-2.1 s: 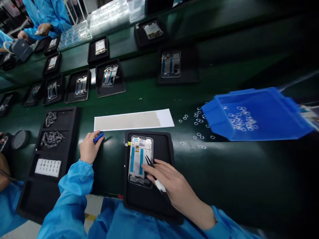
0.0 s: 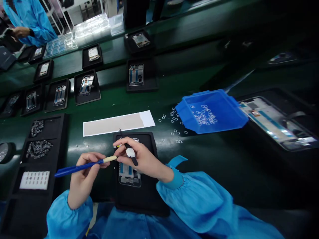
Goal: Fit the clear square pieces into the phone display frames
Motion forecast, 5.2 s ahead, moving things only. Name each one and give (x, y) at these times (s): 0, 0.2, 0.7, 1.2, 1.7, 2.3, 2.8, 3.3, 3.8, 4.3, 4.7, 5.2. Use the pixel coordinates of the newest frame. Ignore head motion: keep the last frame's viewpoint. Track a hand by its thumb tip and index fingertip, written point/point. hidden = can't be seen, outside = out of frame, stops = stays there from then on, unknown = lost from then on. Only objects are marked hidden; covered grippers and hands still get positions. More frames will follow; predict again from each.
blue pen-like tool with cream tip: (86, 166) (87, 164) (89, 169) (99, 151) (94, 154) (111, 160) (108, 148) (111, 158) (111, 166) (112, 160) (114, 158) (120, 157)
black tweezers with white wrap: (129, 149) (130, 149) (134, 150) (157, 147) (177, 139) (142, 150) stops
left hand: (97, 161)/(94, 163) (100, 161)/(94, 160) (105, 159)/(100, 160) (106, 149)/(101, 149) (106, 151)/(101, 151) (121, 157)/(121, 155) (119, 149)/(117, 148) (122, 155)/(121, 153) (121, 160)/(121, 160) (119, 157)/(122, 156) (121, 157)/(123, 152) (126, 156)/(130, 150)
right hand: (117, 160)/(113, 147) (118, 158)/(113, 145) (119, 155)/(121, 144) (147, 142)/(150, 138) (170, 132)/(164, 127) (143, 151)/(132, 144) (143, 149)/(134, 144) (143, 149)/(134, 144) (143, 148)/(133, 144) (143, 149)/(134, 144) (145, 149)/(134, 144) (145, 150)/(134, 144)

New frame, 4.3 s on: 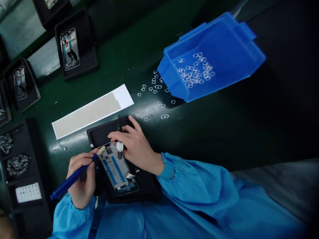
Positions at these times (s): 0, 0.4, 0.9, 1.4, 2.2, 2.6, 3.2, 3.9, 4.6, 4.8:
blue pen-like tool with cream tip: (78, 173) (82, 168) (91, 163) (101, 168) (97, 174) (102, 174) (95, 159) (102, 163) (97, 167) (111, 161)
left hand: (91, 162)/(90, 163) (95, 159)/(92, 157) (101, 156)/(100, 151) (105, 158)/(108, 152) (104, 160)/(105, 159) (106, 161)/(108, 158) (103, 152)/(105, 149) (105, 154)/(110, 151) (92, 163)/(98, 158) (101, 158)/(107, 146)

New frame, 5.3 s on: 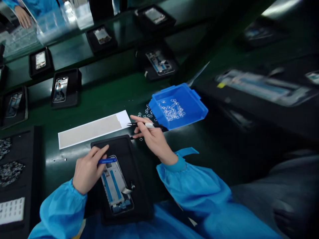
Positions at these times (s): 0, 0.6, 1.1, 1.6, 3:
blue pen-like tool with cream tip: (107, 161) (123, 134) (124, 134) (101, 150) (112, 152)
black tweezers with white wrap: (144, 125) (135, 113) (133, 115) (130, 151) (128, 154)
left hand: (105, 155)/(110, 145) (123, 135)/(123, 126) (124, 135)/(124, 126) (104, 151)/(105, 153) (108, 156)/(107, 154)
right hand: (136, 123)/(129, 120) (125, 114)/(131, 115) (124, 113)/(130, 116) (117, 151)/(123, 154) (116, 153)/(121, 159)

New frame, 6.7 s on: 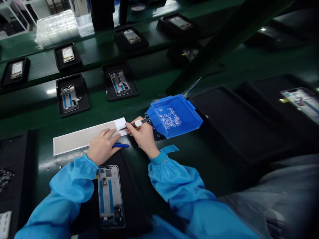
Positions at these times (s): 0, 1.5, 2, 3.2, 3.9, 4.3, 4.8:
blue pen-like tool with cream tip: (120, 145) (101, 164) (104, 164) (108, 164) (96, 172) outside outside
black tweezers with white wrap: (136, 124) (127, 166) (126, 166) (125, 169) (131, 169) (139, 169) (130, 164)
black tray with phone display frame: (115, 193) (115, 193) (115, 193) (115, 193) (115, 193) (118, 194) (2, 120)
left hand: (120, 146)/(119, 136) (104, 166)/(101, 168) (105, 167)/(101, 171) (105, 168)/(103, 168) (98, 176)/(97, 174) (97, 236)/(91, 207) outside
right hand: (125, 123)/(131, 126) (114, 164)/(118, 171) (114, 165)/(118, 171) (113, 167)/(118, 173) (118, 168)/(122, 174) (125, 166)/(128, 170) (118, 162)/(120, 161)

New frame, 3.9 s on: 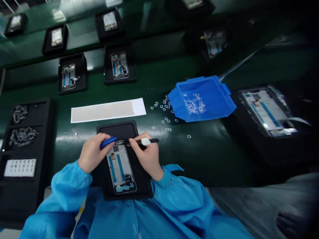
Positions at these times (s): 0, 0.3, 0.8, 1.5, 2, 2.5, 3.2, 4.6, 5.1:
blue pen-like tool with cream tip: (108, 141) (99, 198) outside (104, 87) (98, 119) (108, 212) (131, 105) (118, 127) (121, 134)
black tweezers with white wrap: (144, 141) (152, 142) (142, 138) (142, 136) (155, 131) (171, 125) (155, 105) (150, 140) (146, 141)
black tray with phone display frame: (123, 162) (124, 166) (30, 85) (21, 83) (21, 83) (21, 83) (21, 83) hidden hidden
black tray with phone display frame: (120, 64) (120, 64) (120, 64) (108, 64) (106, 77) (127, 165) (128, 159) stops
left hand: (110, 144)/(109, 144) (103, 190)/(99, 170) (11, 91)/(12, 94) (98, 88)/(100, 84) (93, 116)/(92, 111) (112, 208)/(111, 198) (132, 110)/(127, 111) (123, 130)/(120, 134) (122, 138)/(121, 141)
right hand: (130, 139)/(134, 145) (138, 138)/(139, 143) (131, 135)/(132, 136) (131, 133)/(131, 134) unknown

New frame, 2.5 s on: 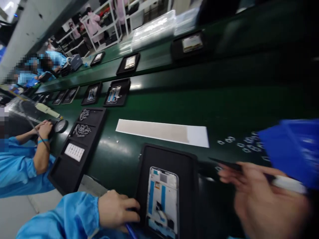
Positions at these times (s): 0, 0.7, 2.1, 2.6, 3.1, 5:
blue pen-like tool with cream tip: (131, 231) (187, 129) (165, 148) (165, 157) (166, 158) hidden
black tweezers with white wrap: (262, 175) (230, 139) (213, 181) (204, 179) (202, 180) (271, 197)
black tray with phone display frame: (166, 196) (170, 188) (170, 188) (170, 188) (170, 188) hidden
left hand: (137, 232)/(138, 219) (187, 135)/(179, 134) (170, 153)/(165, 156) (166, 162)/(163, 164) (167, 163)/(163, 164) unknown
right hand: (237, 158)/(243, 166) (210, 130)/(217, 138) (191, 167)/(193, 179) (184, 167)/(187, 177) (183, 167)/(185, 177) (245, 177)/(225, 173)

